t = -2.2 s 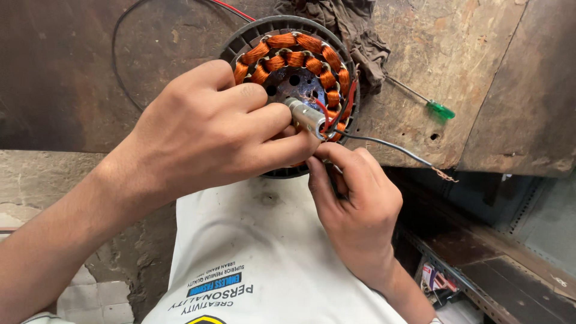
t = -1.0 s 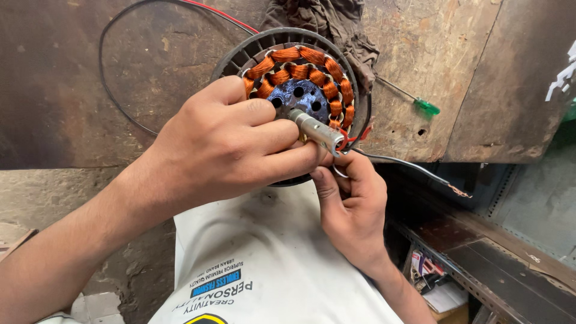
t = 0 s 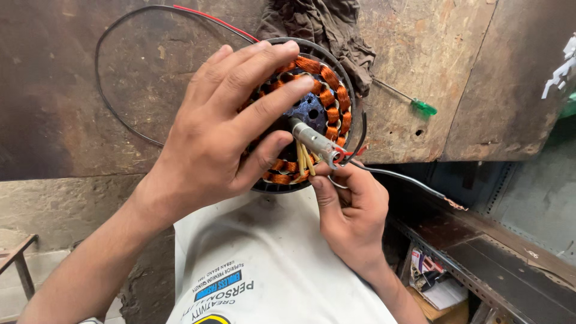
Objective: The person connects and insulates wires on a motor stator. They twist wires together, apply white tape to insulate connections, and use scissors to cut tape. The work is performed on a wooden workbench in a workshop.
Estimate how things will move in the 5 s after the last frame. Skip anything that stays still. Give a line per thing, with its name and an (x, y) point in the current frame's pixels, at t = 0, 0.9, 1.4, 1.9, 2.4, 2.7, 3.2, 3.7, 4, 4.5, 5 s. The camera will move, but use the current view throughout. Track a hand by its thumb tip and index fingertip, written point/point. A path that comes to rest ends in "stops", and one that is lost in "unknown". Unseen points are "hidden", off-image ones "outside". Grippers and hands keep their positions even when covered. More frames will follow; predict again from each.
motor stator with copper coils: (293, 117) (286, 126) (285, 124) (290, 120) (290, 123) (287, 123) (286, 124) (285, 125) (283, 124) (283, 120) (284, 116)
white tying string: (337, 184) (338, 186) hidden hidden hidden hidden hidden hidden (323, 194) (326, 192) hidden
left hand: (282, 136)/(291, 79) (294, 159)/(287, 140) (284, 170)/(298, 153) (273, 140)/(296, 114) (277, 146)/(300, 126) (276, 160)/(297, 122) (280, 175)/(264, 182) (274, 182)/(269, 182) (278, 172)/(269, 176) (281, 171)/(268, 191) (281, 175)/(284, 158)
right hand: (316, 178)/(320, 168) (309, 183)/(318, 171) (302, 185)/(316, 177) (300, 168)/(315, 155) (288, 171)/(311, 166) (295, 178)/(315, 161) (310, 189)/(326, 177) (303, 181)/(317, 171) (305, 187)/(316, 175) (304, 177)/(312, 175) (306, 178)/(324, 166)

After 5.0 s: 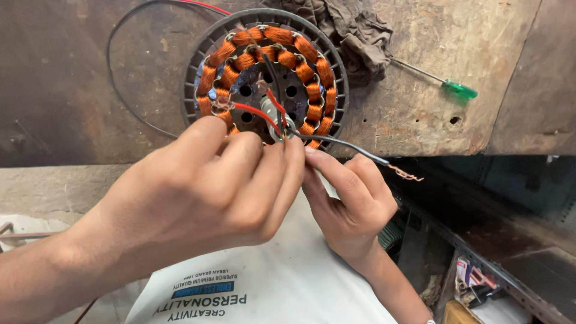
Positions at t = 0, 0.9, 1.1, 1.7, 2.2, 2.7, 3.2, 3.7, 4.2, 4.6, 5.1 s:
motor stator with copper coils: (266, 93) (263, 88) (265, 90) (264, 94) (262, 98) (259, 100) (260, 104) (261, 107) (261, 109) (264, 110) (266, 112)
left hand: (260, 155)/(261, 136) (244, 167)/(243, 160) (247, 169)/(243, 166) (271, 153)/(266, 153) (266, 165)/(267, 134) (282, 144)/(263, 129) (282, 157)/(263, 134) (283, 176)/(269, 149) (281, 183)/(282, 140) (286, 184)/(281, 139) (289, 181)/(285, 142)
right hand: (302, 164)/(316, 149) (297, 166)/(306, 141) (291, 164)/(300, 142) (303, 169)/(308, 143) (322, 180)/(299, 158) (321, 154)/(309, 117) (305, 151)/(303, 121) (300, 162)/(306, 133) (309, 158)/(316, 146) (309, 162)/(318, 144) (309, 175)/(320, 146)

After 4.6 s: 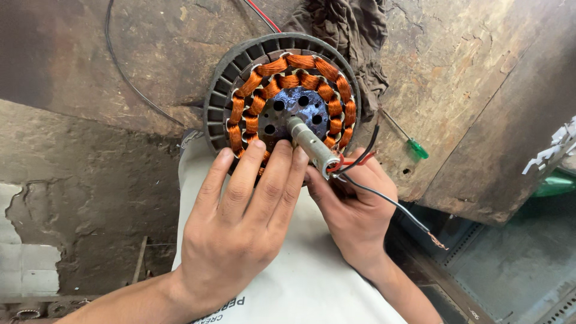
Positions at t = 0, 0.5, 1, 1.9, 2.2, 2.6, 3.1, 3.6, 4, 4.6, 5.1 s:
motor stator with copper coils: (292, 117) (290, 118) (288, 116) (289, 126) (292, 139) (329, 250) (291, 159) (284, 153) (280, 142) (281, 149) (281, 149)
white tying string: hidden hidden hidden (342, 181) (366, 175) (485, 248) (352, 168) (311, 151) (296, 158) (272, 168) (277, 176)
left hand: (285, 189)/(297, 148) (286, 185)/(297, 150) (282, 188)/(292, 149) (292, 181)/(289, 141) (317, 168)/(323, 138) (360, 274)/(391, 255) (306, 185)/(311, 160) (283, 190)/(279, 137) (263, 186)/(259, 161) (199, 199)/(191, 201) (228, 197)/(214, 187)
right hand: (306, 173)/(319, 159) (301, 183)/(320, 161) (309, 183)/(308, 161) (357, 190)/(365, 178) (392, 197)/(408, 178) (458, 308)/(476, 295) (378, 170)/(386, 155) (330, 157)/(334, 139) (322, 163)/(315, 139) (352, 166)/(352, 137) (336, 186)/(346, 170)

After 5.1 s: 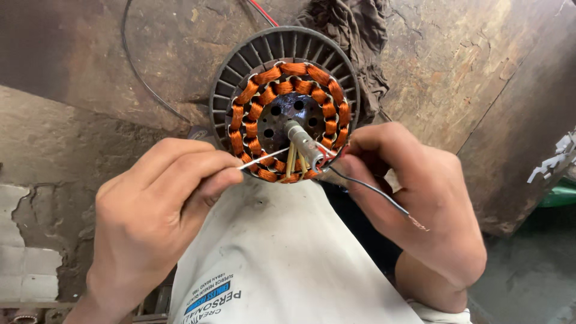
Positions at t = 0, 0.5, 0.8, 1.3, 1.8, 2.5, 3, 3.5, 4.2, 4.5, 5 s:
white tying string: (284, 150) (286, 147) (286, 148) (284, 159) (280, 162) (275, 163) (281, 158) (288, 162) (288, 155) (289, 156) (293, 160)
left hand: (236, 170)/(223, 157) (169, 162)/(152, 148) (170, 200)/(157, 175) (263, 257)/(254, 237) (278, 255)/(297, 239) (294, 227)/(317, 206) (306, 211)/(289, 184) (213, 217)/(202, 198) (266, 150)/(260, 125) (265, 154)/(271, 129) (270, 158)/(272, 139)
right hand: (340, 163)/(350, 147) (414, 171)/(418, 156) (444, 162)/(438, 152) (404, 212)/(412, 192) (347, 202)/(359, 183) (318, 220)/(323, 195) (322, 215)/(327, 197) (386, 149)/(379, 141) (320, 166)/(317, 132) (323, 169)/(318, 132) (322, 158)/(311, 123)

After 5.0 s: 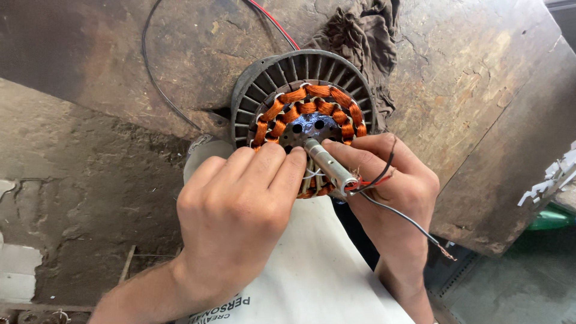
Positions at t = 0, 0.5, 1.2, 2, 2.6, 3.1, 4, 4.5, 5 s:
white tying string: (313, 174) (303, 170) (293, 165) (299, 171) (349, 163) (236, 119) (307, 169) stops
black ribbed plastic spool: (303, 117) (306, 122) (306, 122) (306, 122) (306, 122) (306, 122) (306, 122) (306, 122) (316, 118)
left hand: (292, 171)/(295, 152) (254, 217)/(244, 212) (222, 192)/(235, 188) (273, 179)/(268, 159) (277, 182)/(294, 146) (275, 167)/(287, 146) (226, 199)/(246, 172) (251, 199)/(245, 183) (289, 208)/(303, 188)
right hand: (339, 173)/(334, 139) (328, 187)/(346, 171) (325, 190)/(338, 186) (330, 199)/(336, 186) (386, 154)/(376, 145) (336, 180)/(345, 153) (380, 174)/(379, 155) (373, 179)/(377, 167) (397, 202)/(373, 215)

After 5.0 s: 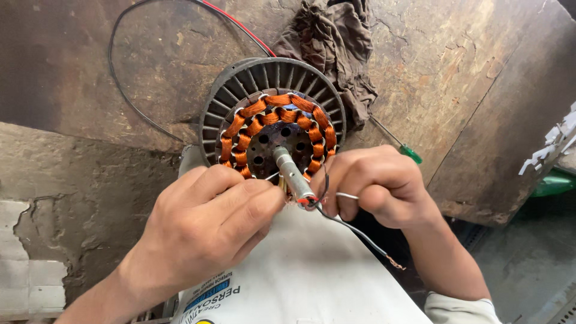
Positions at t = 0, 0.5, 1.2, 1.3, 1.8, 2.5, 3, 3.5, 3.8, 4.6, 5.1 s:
motor stator with copper coils: (278, 148) (278, 151) (277, 148) (278, 149) (272, 162) (266, 164) (270, 163) (268, 168) (274, 159) stops
white tying string: (275, 176) (279, 178) (275, 172) (276, 172) (284, 191) (284, 199) (270, 191) (270, 201) (274, 205) (274, 192) (274, 192)
left hand: (269, 211)/(276, 192) (257, 209)/(262, 197) (246, 198)/(246, 182) (239, 198)/(239, 180) (232, 229)/(248, 210) (255, 229)/(261, 222) (244, 203)/(243, 203) (257, 212)/(269, 195) (251, 215)/(245, 199) (270, 212)/(276, 180) (281, 198)/(285, 183)
right hand: (363, 201)/(349, 211) (314, 180)/(331, 180) (350, 166)/(339, 171) (339, 179)/(330, 175) (304, 208)/(290, 193) (289, 207)/(293, 187) (282, 202)/(281, 186) (283, 206)/(286, 191) (297, 201)/(294, 184) (305, 202)/(299, 187) (304, 204)/(297, 193)

